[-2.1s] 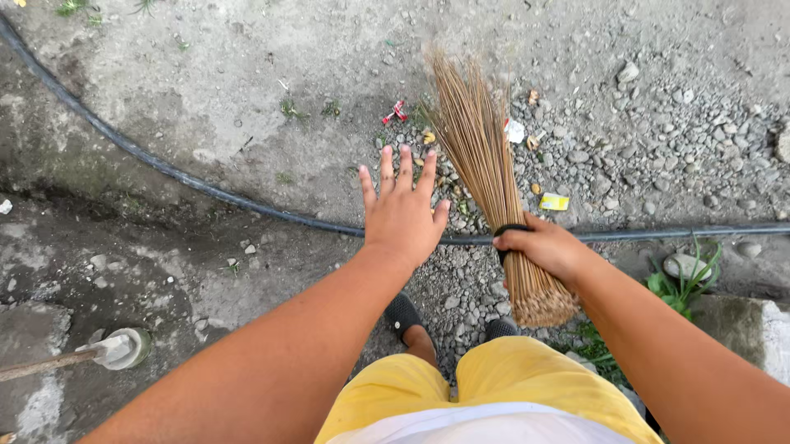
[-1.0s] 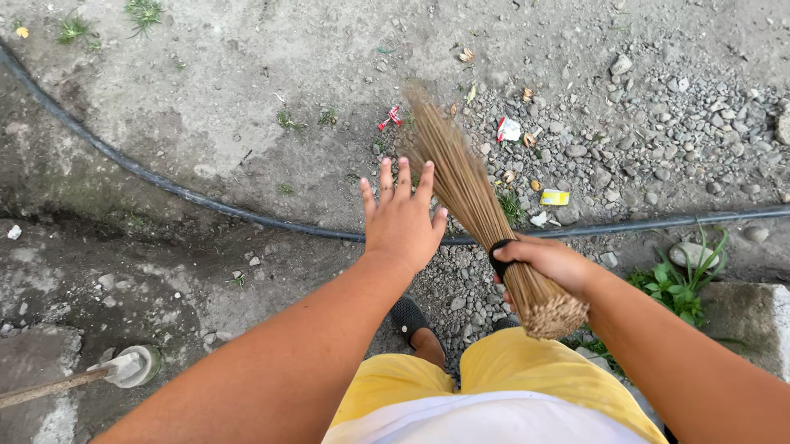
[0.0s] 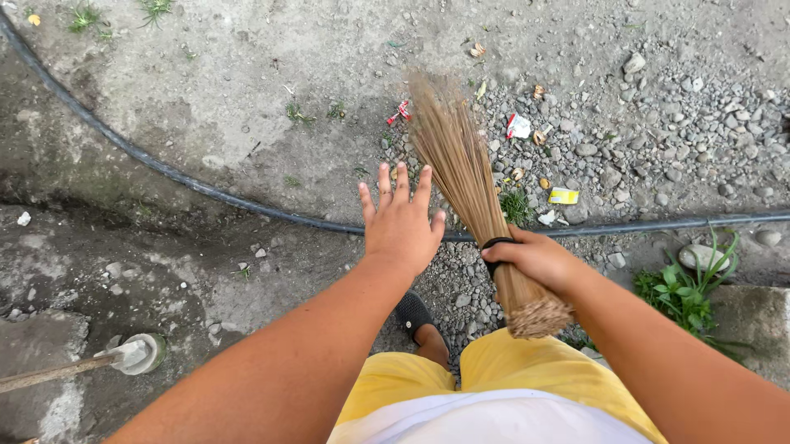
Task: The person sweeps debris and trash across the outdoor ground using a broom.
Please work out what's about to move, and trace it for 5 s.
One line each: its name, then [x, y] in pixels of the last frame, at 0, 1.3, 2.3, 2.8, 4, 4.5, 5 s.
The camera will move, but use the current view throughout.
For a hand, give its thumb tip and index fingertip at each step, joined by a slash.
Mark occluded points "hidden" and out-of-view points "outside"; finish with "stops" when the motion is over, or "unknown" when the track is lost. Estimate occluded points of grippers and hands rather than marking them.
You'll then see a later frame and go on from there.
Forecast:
stick broom: [483, 217] [532, 199] [556, 188] [576, 182] [721, 147] [776, 142] [762, 169]
yellow wrapper: [564, 196] [564, 196] hidden hidden [605, 55] [512, 80] [512, 80]
left hand: [439, 212]/[424, 165] [443, 217]/[429, 169] [451, 210]/[437, 160] [463, 218]/[453, 166] [606, 185]/[598, 132] unknown
right hand: [490, 250]/[495, 246] [536, 213]/[534, 217] [571, 175]/[559, 196] [595, 172]/[578, 191] [751, 138]/[699, 150] outside/[750, 152] [780, 153]/[737, 173]

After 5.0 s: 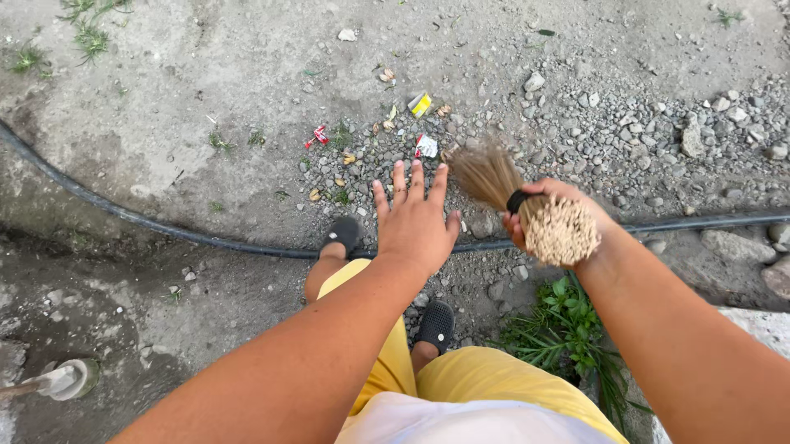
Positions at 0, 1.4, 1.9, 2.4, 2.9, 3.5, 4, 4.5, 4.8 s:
stick broom: [518, 201] [368, 267] [386, 256] [373, 237] [308, 236] [266, 185] [296, 143] [300, 186] [351, 165]
red candy wrapper: [317, 136] [317, 136] [317, 136] [317, 136] [317, 136] [317, 136] [347, 98] [352, 86] [352, 86]
left hand: [453, 213]/[439, 164] [324, 217]/[292, 183] [319, 210]/[289, 178] [317, 202]/[292, 170] [269, 172]/[247, 145] [220, 170]/[197, 148] [225, 178]/[203, 155] [224, 168]/[203, 148] [256, 170]/[238, 147]
right hand: [525, 188]/[505, 205] [344, 251]/[343, 268] [376, 243]/[379, 264] [361, 224]/[365, 241] [296, 234]/[305, 250] [269, 193]/[272, 208] [293, 133]/[298, 151] [298, 167]/[299, 197] [357, 178]/[368, 190]

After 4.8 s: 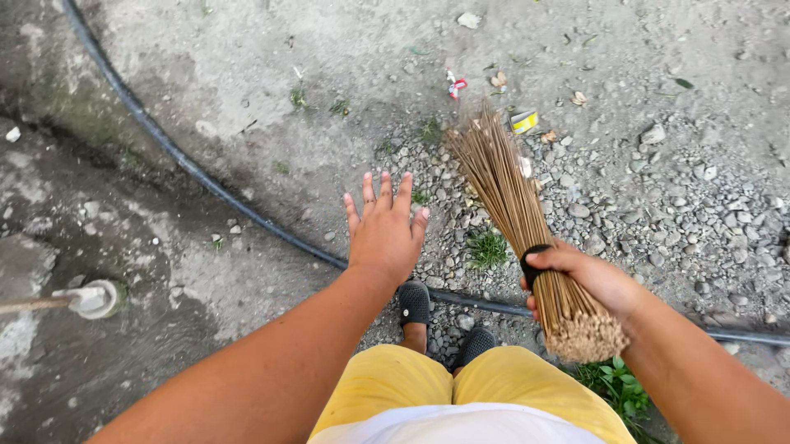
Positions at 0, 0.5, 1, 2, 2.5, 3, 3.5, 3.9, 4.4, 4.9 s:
stick broom: [528, 234] [587, 189] [589, 215] [595, 231] [601, 264] [621, 264] [661, 233] [680, 185] [730, 170] outside
left hand: [425, 212]/[406, 175] [486, 215]/[473, 173] [518, 221]/[514, 166] [524, 231]/[528, 178] [531, 231]/[538, 179] [539, 245]/[543, 194] [559, 234]/[562, 183] [631, 176]/[635, 125] [725, 143]/[734, 88] outside
right hand: [540, 257]/[536, 265] [571, 239]/[583, 211] [580, 253]/[582, 234] [606, 222]/[593, 232] [619, 249]/[588, 264] [631, 255]/[613, 264] [705, 240]/[648, 243] [708, 159]/[692, 173] [746, 156]/[728, 167] outside

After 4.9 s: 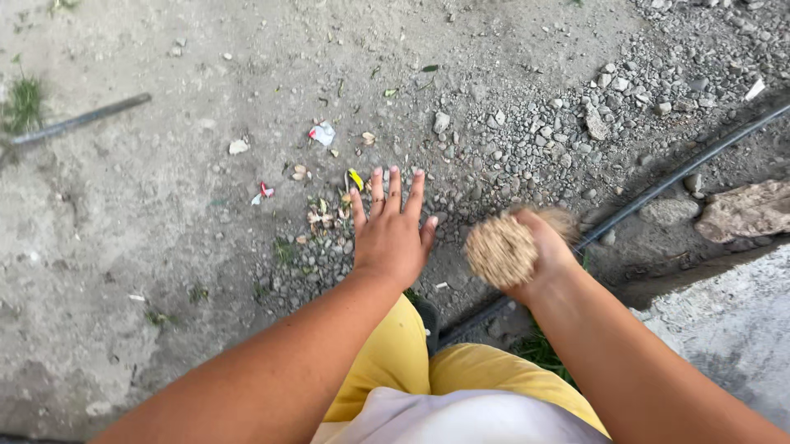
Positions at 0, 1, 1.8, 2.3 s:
stick broom: [511, 244] [419, 154] [435, 77] [536, 83]
left hand: [433, 223]/[418, 174] [379, 98]/[376, 57] [408, 76]/[406, 32] [483, 51]/[478, 11]
right hand: [506, 218]/[493, 223] [432, 134]/[415, 147] [460, 73]/[435, 100] [527, 62]/[513, 75]

